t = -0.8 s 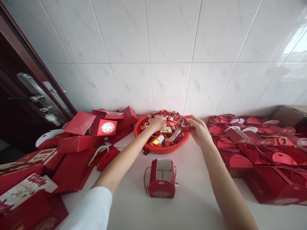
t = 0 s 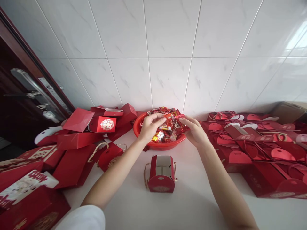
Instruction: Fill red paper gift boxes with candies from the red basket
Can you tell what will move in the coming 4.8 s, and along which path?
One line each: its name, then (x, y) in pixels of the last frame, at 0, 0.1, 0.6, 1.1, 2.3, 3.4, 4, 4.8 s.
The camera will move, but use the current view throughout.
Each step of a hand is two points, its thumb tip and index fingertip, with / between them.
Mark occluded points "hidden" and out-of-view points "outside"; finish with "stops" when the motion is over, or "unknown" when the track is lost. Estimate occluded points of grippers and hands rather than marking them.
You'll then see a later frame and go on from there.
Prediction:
small red gift box with rope handles: (161, 174) (161, 174) (161, 174) (167, 169) (167, 169) stops
bunch of red wrapped candies: (181, 122) (180, 123) (168, 143) (174, 146) hidden hidden hidden hidden
small orange-red wrapped candy: (167, 116) (165, 118) (153, 147) hidden hidden hidden hidden hidden
left hand: (169, 118)/(167, 117) (165, 121)/(163, 118) (156, 162)/(160, 161) (156, 166)/(164, 154) (160, 161)/(165, 145) (164, 163)/(169, 152) (163, 166)/(165, 161) (163, 162)/(167, 156)
right hand: (179, 118)/(177, 118) (177, 120)/(176, 119) (165, 142)/(167, 144) (169, 145)/(175, 145) (169, 167)/(164, 166) (174, 177)/(173, 178) (178, 160)/(175, 154) (165, 163)/(166, 163)

